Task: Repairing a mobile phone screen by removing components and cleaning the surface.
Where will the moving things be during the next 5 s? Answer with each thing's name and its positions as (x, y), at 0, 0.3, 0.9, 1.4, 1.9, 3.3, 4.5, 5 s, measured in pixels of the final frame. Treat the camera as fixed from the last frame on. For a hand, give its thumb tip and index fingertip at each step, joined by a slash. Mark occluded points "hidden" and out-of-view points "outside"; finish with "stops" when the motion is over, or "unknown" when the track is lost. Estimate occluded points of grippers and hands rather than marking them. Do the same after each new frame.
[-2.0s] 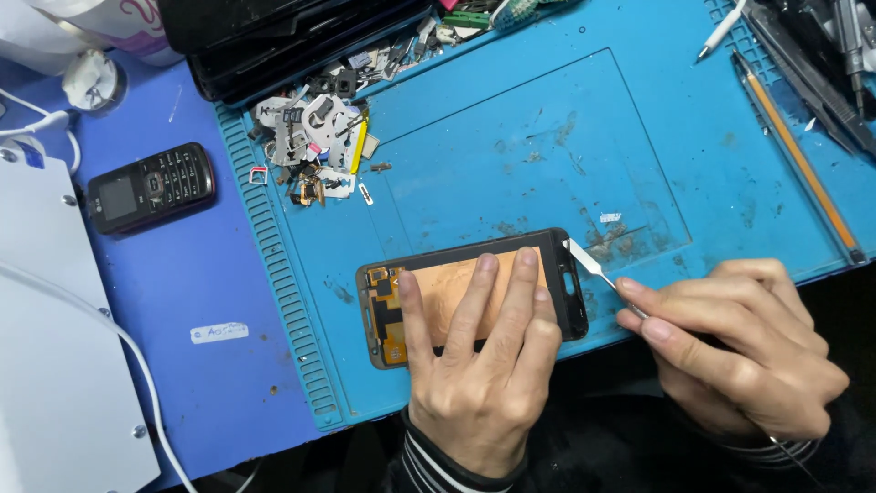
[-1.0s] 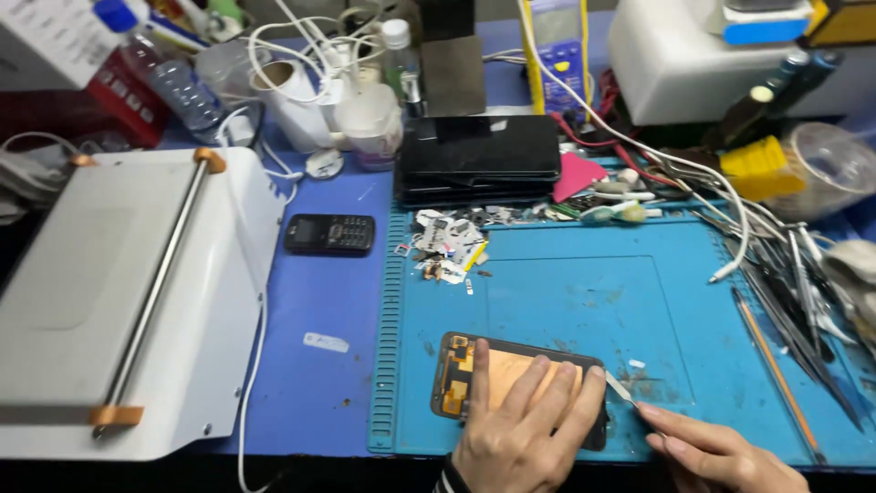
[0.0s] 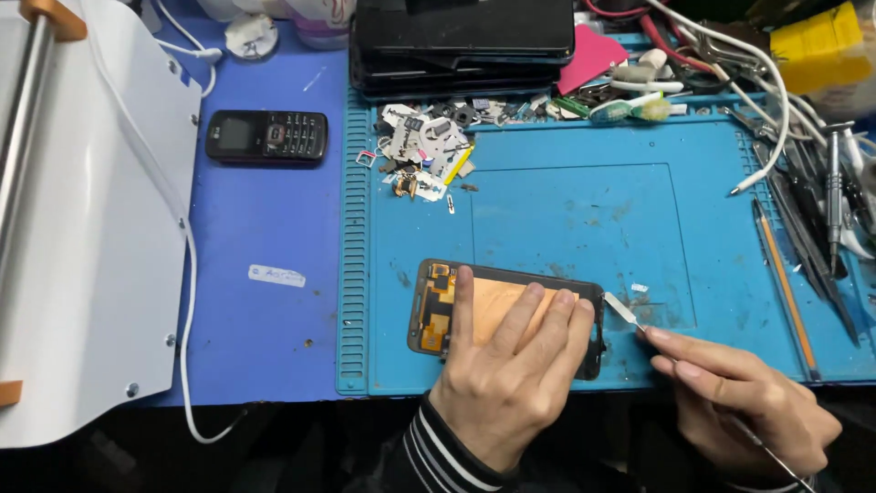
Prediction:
metal spatula pry tool: (698, 386) (693, 396) (840, 381) (702, 328) (691, 291) (779, 275) (742, 265) (739, 252)
phone screen with copper backing: (506, 319) (508, 327) (511, 319) (513, 319) (515, 321) (525, 334) (529, 335) (538, 324)
left hand: (577, 334)/(585, 303) (574, 347)/(586, 314) (579, 337)/(589, 312) (581, 339)/(585, 318) (583, 330)/(586, 322) (642, 431)/(596, 315) (605, 390)/(596, 315) (621, 378)/(593, 309)
right hand: (691, 376)/(652, 348) (677, 409)/(661, 376) (870, 395)/(859, 360) (655, 309)/(636, 283) (664, 298)/(619, 292) (707, 295)/(731, 262) (681, 302)/(736, 248) (707, 276)/(760, 234)

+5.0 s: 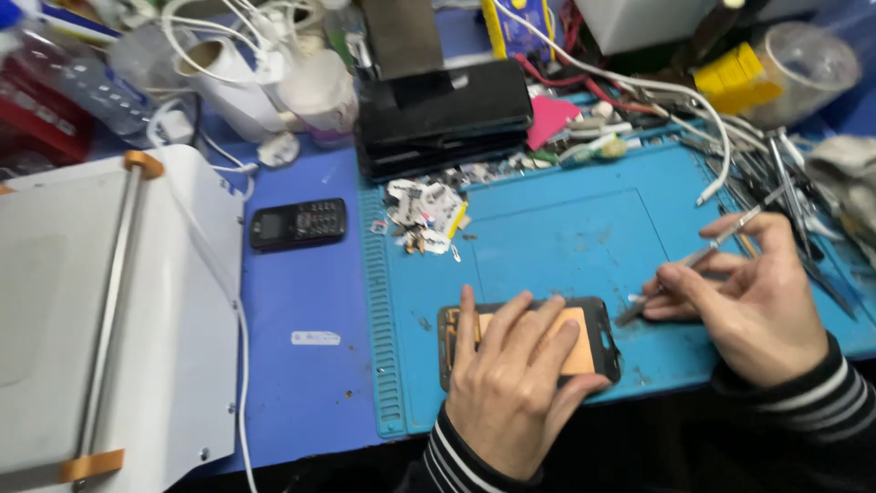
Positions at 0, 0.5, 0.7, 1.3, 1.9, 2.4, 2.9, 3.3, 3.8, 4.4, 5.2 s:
metal spatula pry tool: (701, 255) (705, 269) (704, 268) (698, 274) (688, 277) (682, 279) (682, 291) (689, 288) (682, 304) (696, 312) (702, 321)
left hand: (609, 383)/(574, 323) (617, 386)/(590, 330) (618, 382)/(591, 329) (617, 377)/(590, 325) (614, 377)/(588, 326) (611, 375)/(588, 325) (609, 378)/(586, 326) (610, 372)/(587, 322) (607, 387)/(578, 331) (597, 399)/(578, 345) (588, 383)/(571, 326)
right hand: (678, 280)/(716, 236) (676, 281)/(723, 248) (676, 284)/(718, 248) (674, 289)/(709, 250) (660, 306)/(685, 259) (659, 311)/(683, 265) (658, 324)/(681, 278) (658, 321)/(683, 283) (664, 335)/(667, 312) (662, 356)/(668, 341) (660, 353)/(688, 328)

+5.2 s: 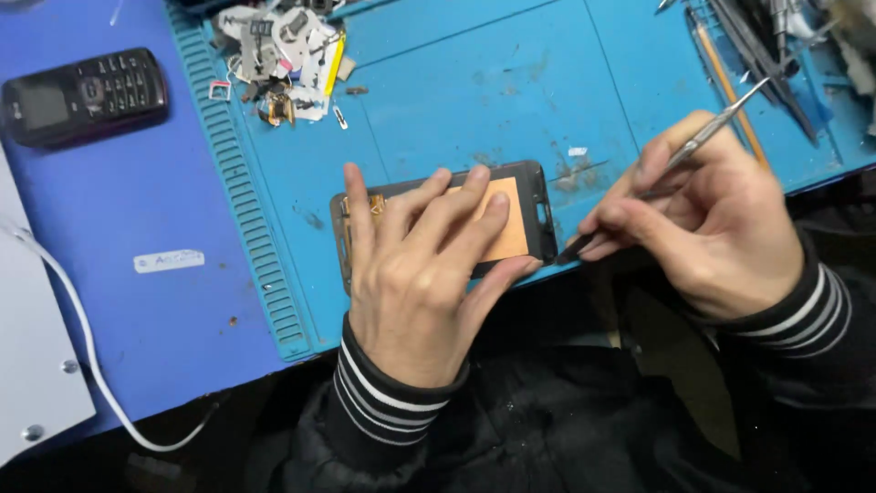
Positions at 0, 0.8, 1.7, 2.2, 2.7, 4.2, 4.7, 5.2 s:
metal spatula pry tool: (671, 164) (659, 153) (682, 194) (682, 200) (674, 206) (743, 200) (626, 220) (604, 240)
phone screen with copper backing: (443, 227) (438, 208) (443, 210) (444, 208) (443, 207) (451, 212) (446, 226) (444, 232)
left hand: (527, 264)/(505, 196) (522, 242)/(498, 179) (524, 244)/(500, 181) (524, 242)/(505, 178) (520, 240)/(504, 179) (529, 245)/(507, 186) (529, 269)/(505, 204) (516, 273)/(506, 212)
right hand: (613, 211)/(652, 176) (608, 190)/(648, 141) (626, 207)/(662, 194) (625, 211)/(676, 183) (616, 219)/(671, 198) (726, 182)/(728, 159) (611, 235)/(547, 240) (585, 255)/(555, 249)

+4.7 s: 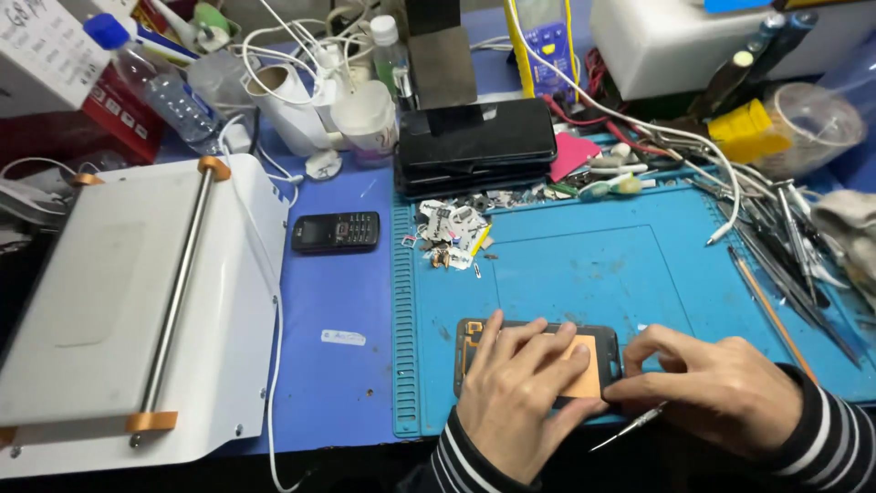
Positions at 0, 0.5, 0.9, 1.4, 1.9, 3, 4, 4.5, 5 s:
metal spatula pry tool: (684, 394) (664, 406) (649, 408) (644, 405) (678, 436) (657, 433) (667, 387) (739, 411) (665, 408)
black adhesive strip: hidden hidden hidden hidden (615, 386) (611, 377) (588, 375) (611, 385) (605, 385)
left hand: (600, 409)/(584, 356) (589, 413)/(584, 363) (589, 411)/(585, 364) (591, 415)/(587, 364) (569, 389)/(581, 356) (571, 383)/(581, 349) (559, 370)/(567, 330) (562, 367)/(571, 328) (564, 370)/(574, 338)
right hand: (672, 406)/(615, 397) (649, 416)/(622, 405) (647, 416)/(621, 400) (631, 403)/(612, 379) (650, 431)/(626, 411) (618, 407)/(608, 392) (601, 368)/(621, 353) (675, 386)/(681, 352) (656, 400)/(616, 369)

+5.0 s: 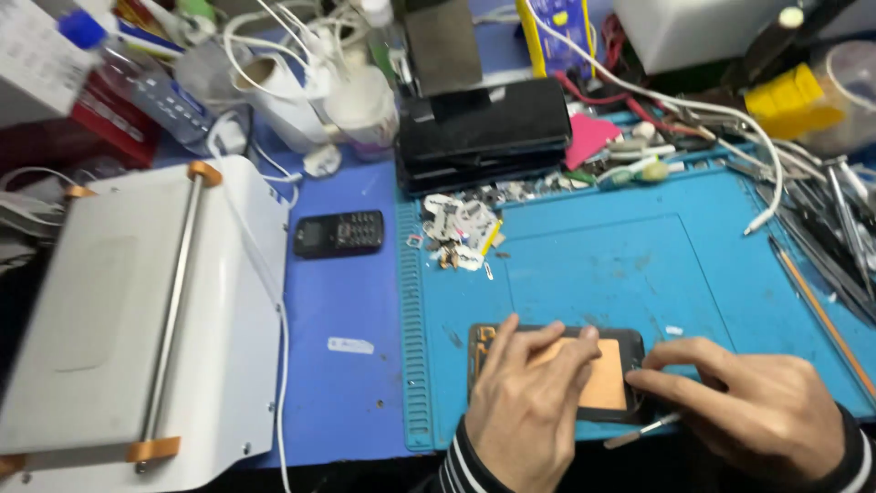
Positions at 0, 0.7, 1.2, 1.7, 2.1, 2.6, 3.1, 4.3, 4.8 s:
metal spatula pry tool: (698, 411) (698, 405) (693, 405) (803, 445) (736, 408) (691, 382) (678, 363) (722, 362) (694, 337)
black adhesive strip: (631, 388) (623, 385) (621, 384) (640, 383) (640, 383) (636, 373) (616, 359) (646, 373) (654, 372)
left hand: (585, 374)/(595, 340) (592, 384)/(597, 343) (600, 390)/(604, 343) (573, 388)/(597, 332) (573, 383)/(594, 325) (572, 384)/(597, 322) (580, 385)/(608, 324) stops
right hand: (687, 401)/(642, 369) (680, 383)/(645, 354) (675, 390)/(643, 350) (715, 394)/(712, 359) (671, 387)/(662, 333) (663, 358)/(643, 345) (644, 323)/(634, 317) (697, 361)/(651, 328) (677, 331)/(658, 323)

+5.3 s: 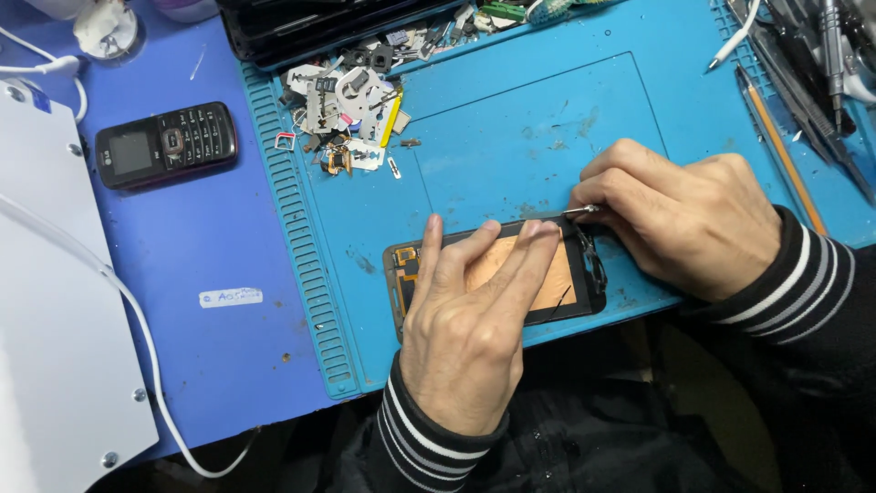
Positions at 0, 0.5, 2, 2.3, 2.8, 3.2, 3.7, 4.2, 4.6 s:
metal spatula pry tool: (616, 205) (626, 201) (642, 213) (638, 211) (664, 205) (694, 191) (630, 202) stops
phone screen with copper backing: (494, 277) (497, 279) (497, 290) (496, 293) (493, 289) (492, 289) (495, 295) stops
black adhesive strip: (589, 252) (560, 214) (586, 238) (588, 236) (593, 228) (603, 217) (593, 225) hidden hidden
left hand: (521, 296)/(548, 222) (522, 293)/(549, 222) (532, 294)/(552, 250) (530, 296)/(551, 249) (526, 294)/(543, 238) (526, 296)/(545, 239) (527, 299)/(550, 244) (529, 301)/(553, 249) (529, 303)/(554, 254)
right hand: (592, 199)/(588, 192) (598, 189)/(596, 182) (617, 219)/(579, 198) (609, 212)/(580, 194) (641, 221)/(580, 160) (659, 214)/(602, 173) (620, 210)/(581, 200) (616, 218)/(575, 193) (614, 209)/(572, 187)

